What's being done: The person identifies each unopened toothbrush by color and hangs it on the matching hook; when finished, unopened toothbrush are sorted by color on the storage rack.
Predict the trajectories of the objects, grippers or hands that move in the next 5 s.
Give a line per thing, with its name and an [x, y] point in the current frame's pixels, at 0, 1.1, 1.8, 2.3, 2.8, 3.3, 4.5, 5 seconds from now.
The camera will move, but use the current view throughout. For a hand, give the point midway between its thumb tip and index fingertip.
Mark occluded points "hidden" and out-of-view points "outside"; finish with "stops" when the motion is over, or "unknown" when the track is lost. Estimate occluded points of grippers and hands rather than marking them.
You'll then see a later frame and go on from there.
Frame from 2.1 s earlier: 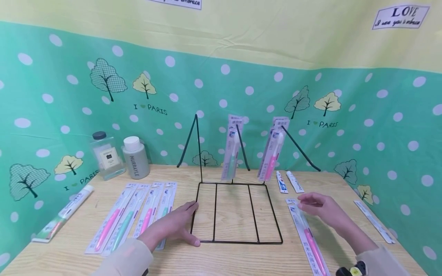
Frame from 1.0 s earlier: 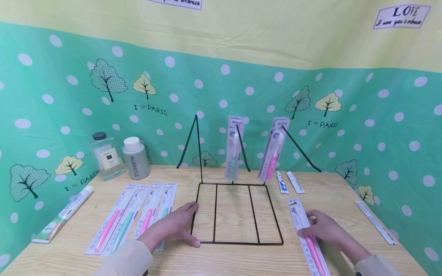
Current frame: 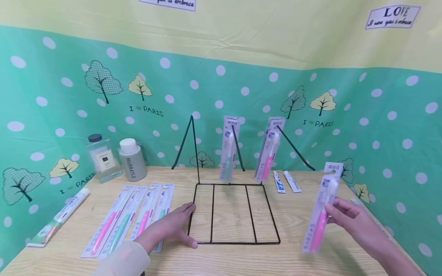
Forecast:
pink toothbrush in blister pack: [323, 209] [300, 197] [280, 170] [273, 161] [270, 156] stops
right hand: [324, 207] [300, 198] [281, 167] [273, 157] [270, 157] [279, 159] [269, 226] [265, 227]

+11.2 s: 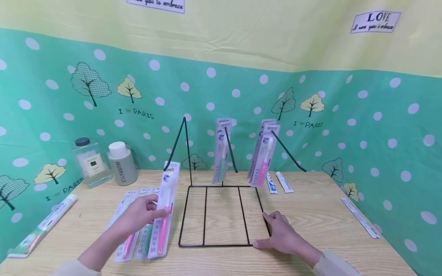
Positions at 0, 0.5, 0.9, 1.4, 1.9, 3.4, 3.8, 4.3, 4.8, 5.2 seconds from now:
pink toothbrush in blister pack: [164, 209] [205, 216] [242, 215] [283, 207] [282, 200] [268, 162] stops
left hand: [162, 209] [205, 222] [242, 226] [280, 221] [281, 208] [267, 171] [261, 171] [246, 186] [202, 194] [149, 197]

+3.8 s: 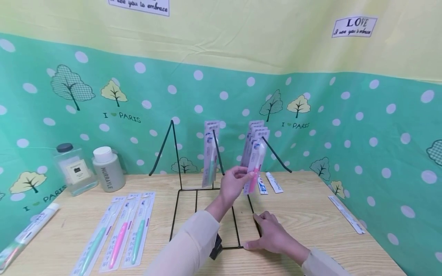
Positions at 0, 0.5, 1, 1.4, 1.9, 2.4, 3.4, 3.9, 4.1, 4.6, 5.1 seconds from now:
green toothbrush in blister pack: [101, 234] [101, 234] [101, 234] [101, 234] [101, 234] [98, 236] [96, 237] [103, 217] [106, 209] [152, 204] [202, 215]
left hand: [250, 173] [235, 187] [191, 198] [137, 203] [96, 220] [97, 231] [97, 231] unknown

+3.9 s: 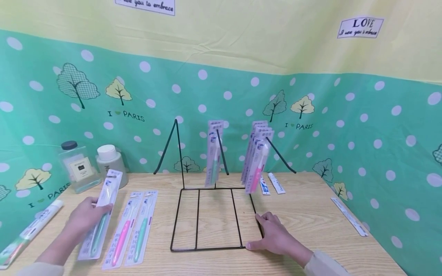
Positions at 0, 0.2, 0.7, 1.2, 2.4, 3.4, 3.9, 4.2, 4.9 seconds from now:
green toothbrush in blister pack: [108, 215] [111, 207] [156, 203] [206, 215] [222, 206] [217, 171] [215, 165] stops

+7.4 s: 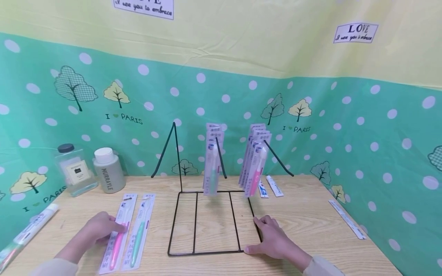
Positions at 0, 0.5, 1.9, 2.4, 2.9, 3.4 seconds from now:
pink toothbrush in blister pack: [119, 233] [113, 225] [195, 223] [236, 225] [272, 216] [277, 210]
left hand: [115, 231] [112, 219] [195, 227] [235, 234] [266, 228] [275, 217]

